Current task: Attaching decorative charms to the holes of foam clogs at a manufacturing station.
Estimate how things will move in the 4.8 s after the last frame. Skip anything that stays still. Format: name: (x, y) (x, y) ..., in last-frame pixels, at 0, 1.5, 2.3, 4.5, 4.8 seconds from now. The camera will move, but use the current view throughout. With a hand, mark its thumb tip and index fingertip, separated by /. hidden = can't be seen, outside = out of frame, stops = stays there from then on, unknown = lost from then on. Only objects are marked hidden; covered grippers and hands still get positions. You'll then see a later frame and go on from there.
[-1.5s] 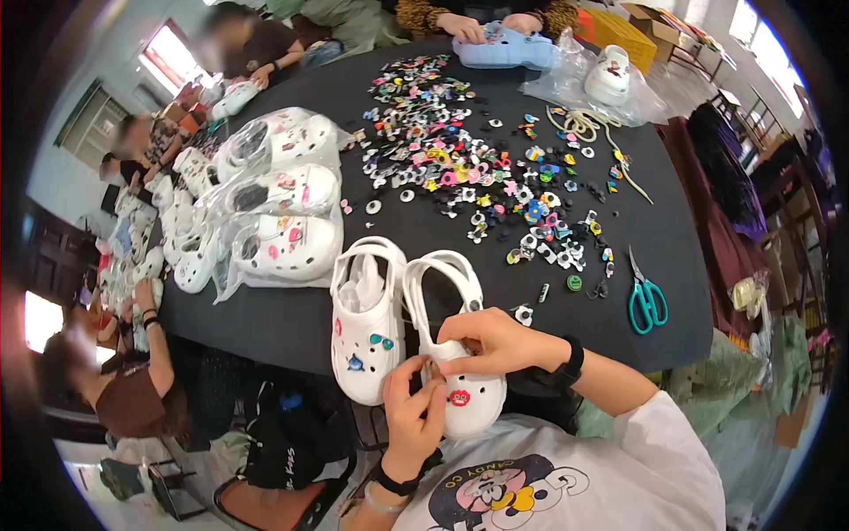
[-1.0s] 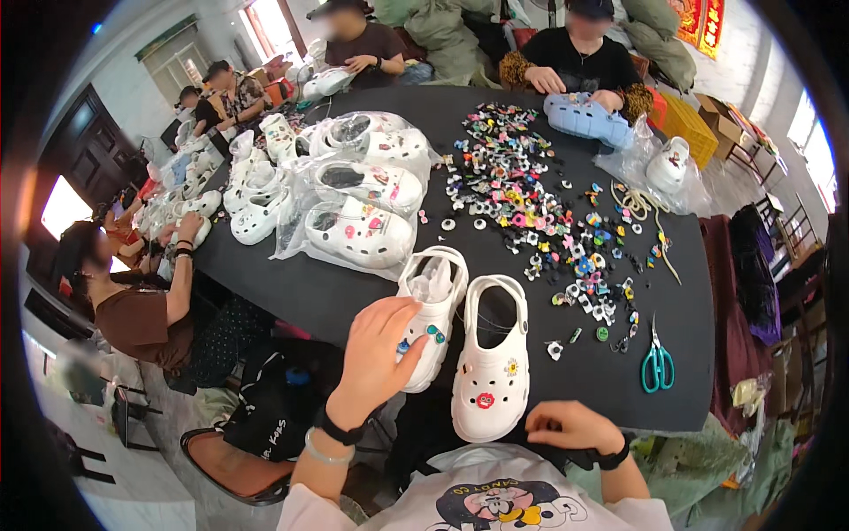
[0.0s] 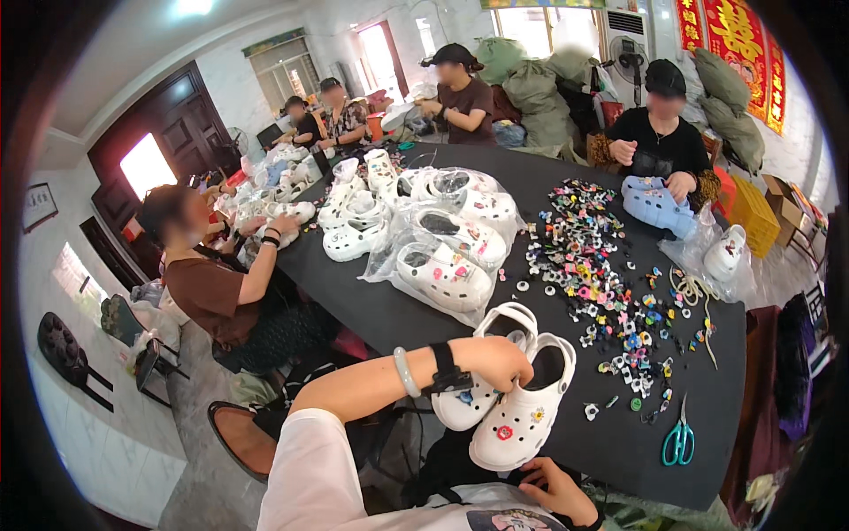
pair of white clogs with red and teal charms: (504, 392) (347, 286) (353, 284) (342, 282) (342, 282)
pair of white clogs with pink charms: (451, 260) (451, 260) (451, 260) (493, 342) (496, 341)
clear plastic bag: (442, 265) (442, 265) (442, 265) (487, 355) (484, 350)
left hand: (503, 387)/(518, 387) (329, 280)/(338, 279) (364, 316)/(331, 268) (426, 403)/(430, 382) (433, 372)/(422, 338)
right hand: (521, 488)/(527, 471) (510, 475)/(514, 449) (505, 477)/(512, 452) (486, 472)/(485, 434) (494, 476)/(485, 462)

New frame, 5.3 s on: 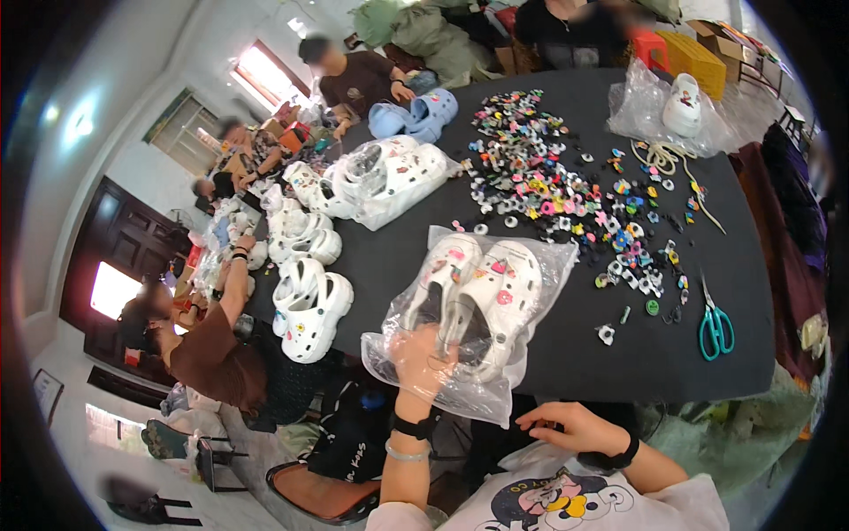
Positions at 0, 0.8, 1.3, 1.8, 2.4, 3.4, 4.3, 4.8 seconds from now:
pair of white clogs with pink charms: (478, 303) (493, 365) (482, 375) (482, 405) (549, 389) (461, 298) stops
clear plastic bag: (467, 321) (486, 352) (487, 340) (499, 336) (557, 306) (692, 315) (585, 341) (623, 339)
left hand: (461, 346)/(450, 332) (470, 412)/(463, 402) (458, 434)/(451, 419) (439, 453)/(435, 444) (464, 429)/(465, 422) (461, 340)/(441, 322) (567, 444)/(570, 402) (536, 437)/(533, 409)
right hand: (535, 434)/(521, 421) (537, 392)/(513, 388) (554, 366)/(527, 359) (576, 319)/(552, 316) (603, 305)/(563, 310) (733, 358)/(709, 327) (704, 378)/(700, 321) (697, 382)/(722, 289)

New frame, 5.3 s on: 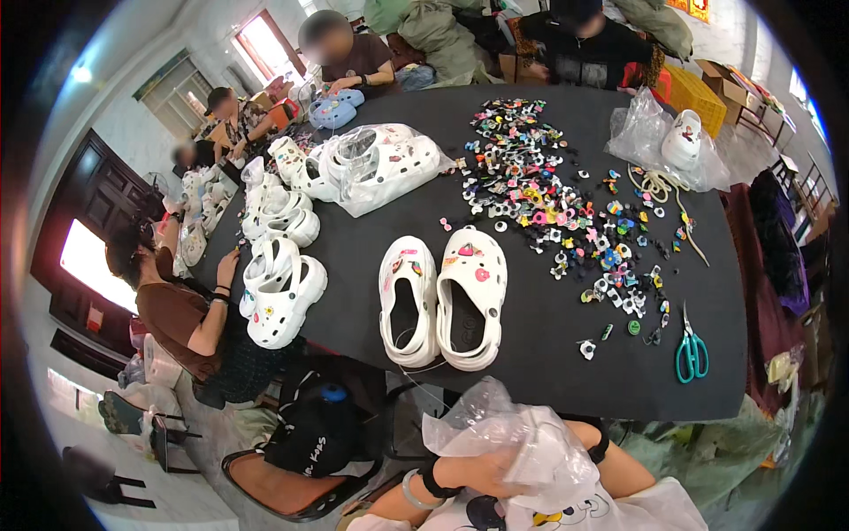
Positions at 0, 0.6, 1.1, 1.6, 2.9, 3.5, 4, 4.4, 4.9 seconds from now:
clear plastic bag: (515, 445) (525, 422) (496, 387) (514, 431) (464, 393) (490, 360) (431, 306) (431, 304) (451, 302)
left hand: (525, 490)/(552, 448) (500, 469)/(516, 418) (472, 379)/(459, 359) (500, 427)/(501, 414) (424, 422)/(399, 391) (468, 392)/(456, 361) (417, 347)/(431, 315) (446, 340)/(457, 319) (469, 343)/(469, 312)
right hand: (525, 444)/(498, 430) (573, 378)/(556, 357) (497, 430)/(480, 417) (538, 428)/(537, 416) (503, 397)/(498, 374) (473, 386)/(467, 352) (491, 354)/(472, 335) (495, 349)/(487, 332) (496, 362)/(490, 345)

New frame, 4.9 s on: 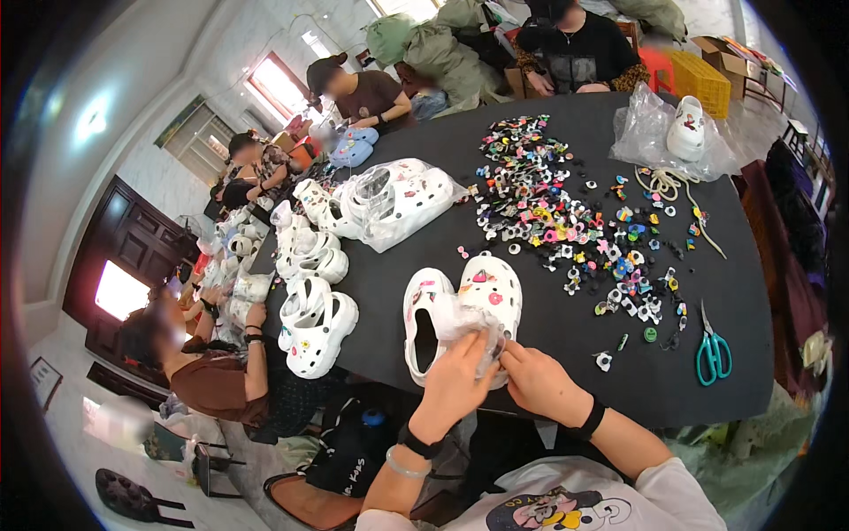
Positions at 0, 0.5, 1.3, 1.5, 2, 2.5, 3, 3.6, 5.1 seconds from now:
pair of white clogs with pink charms: (462, 316) (462, 316) (462, 316) (462, 316) (462, 316) (459, 317) (458, 313) (486, 334) (513, 354)
clear plastic bag: (467, 327) (457, 311) (467, 319) (473, 327) (470, 320) (467, 325) (448, 327) (461, 352) (473, 332)
left hand: (487, 364)/(485, 335) (480, 346)/(475, 328) (478, 342)/(452, 302) (482, 354)/(473, 339) (490, 332)/(472, 334) (475, 333)/(447, 324) (460, 350)/(439, 310) (490, 381)/(462, 319) (450, 370)/(456, 345)
right hand: (515, 380)/(508, 365) (513, 381)/(495, 374) (502, 403)/(478, 372) (501, 404)/(479, 376) (504, 409)/(482, 374) (510, 409)/(493, 371) (477, 429)/(474, 379) (485, 450)/(462, 421) (566, 399)/(579, 352)

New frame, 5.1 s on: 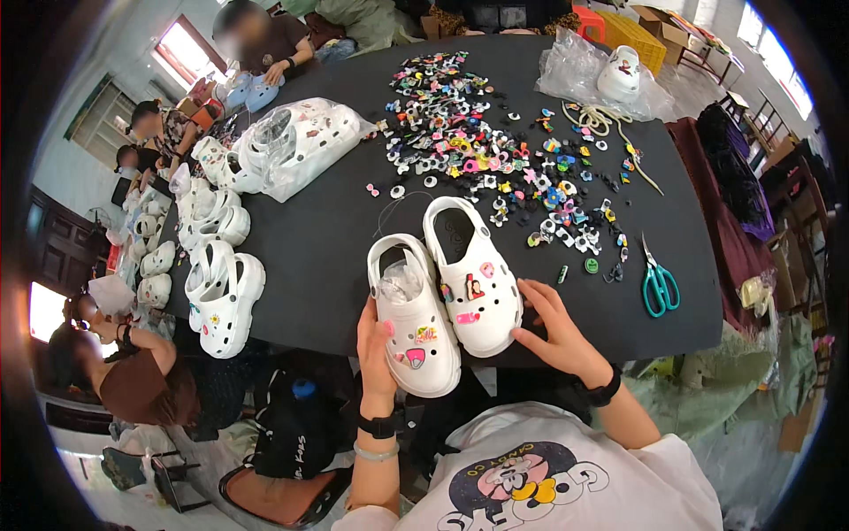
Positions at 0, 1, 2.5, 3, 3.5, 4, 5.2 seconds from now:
small ice-cream cone charm: (399, 357) (399, 357) (402, 354) (456, 398) (506, 355) (496, 356) (469, 397)
pink and purple charm: (415, 357) (415, 357) (415, 357) (415, 357) (415, 357) (410, 343) (484, 390)
left hand: (376, 321)/(377, 293) (426, 363)/(385, 331) (409, 362)/(398, 361) (458, 405)/(446, 395) (424, 364)/(399, 353) (422, 344)/(405, 346) (486, 410)/(479, 388)
right hand: (511, 341)/(517, 288) (500, 368)/(514, 297) (498, 371)/(512, 301) (493, 402)/(491, 370) (514, 370)/(517, 360) (504, 371)/(508, 360) (496, 404)/(492, 394)

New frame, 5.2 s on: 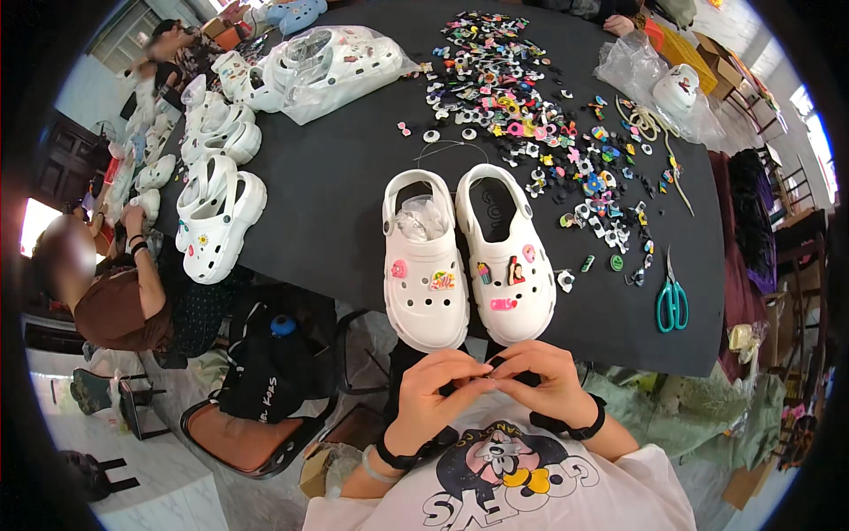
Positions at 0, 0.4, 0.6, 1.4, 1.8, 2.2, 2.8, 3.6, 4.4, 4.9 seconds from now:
pair of white clogs with pink charms: (466, 260) (466, 260) (466, 260) (463, 261) (464, 261) (465, 260) (452, 266) (443, 269) stops
small ice-cream cone charm: (486, 376) (436, 334) (412, 311) (418, 307) (422, 306) (389, 319) stops
pink and purple charm: (492, 368) (542, 310) hidden hidden hidden hidden hidden hidden hidden hidden
cartoon figure charm: (516, 271) (516, 271) (516, 271) (516, 271) (516, 271) (516, 271) (516, 271) (488, 278) (489, 278) (522, 254)
left hand: (486, 389)/(485, 364) (435, 340)/(431, 326) (400, 316)/(396, 305) (414, 305)/(387, 281) (417, 302)/(389, 264) (430, 322)/(377, 271) (447, 344)/(374, 287) (442, 351)/(370, 293) (484, 360)/(487, 334) (484, 360)/(483, 337)
right hand: (498, 384)/(497, 373) (537, 338)/(538, 321) (589, 273)/(604, 223) (530, 314)/(534, 280) (529, 312)/(534, 278) (540, 315)/(562, 260) (490, 352)/(534, 273) (476, 294)/(498, 288) (487, 284)/(498, 282) (528, 251)/(527, 270)

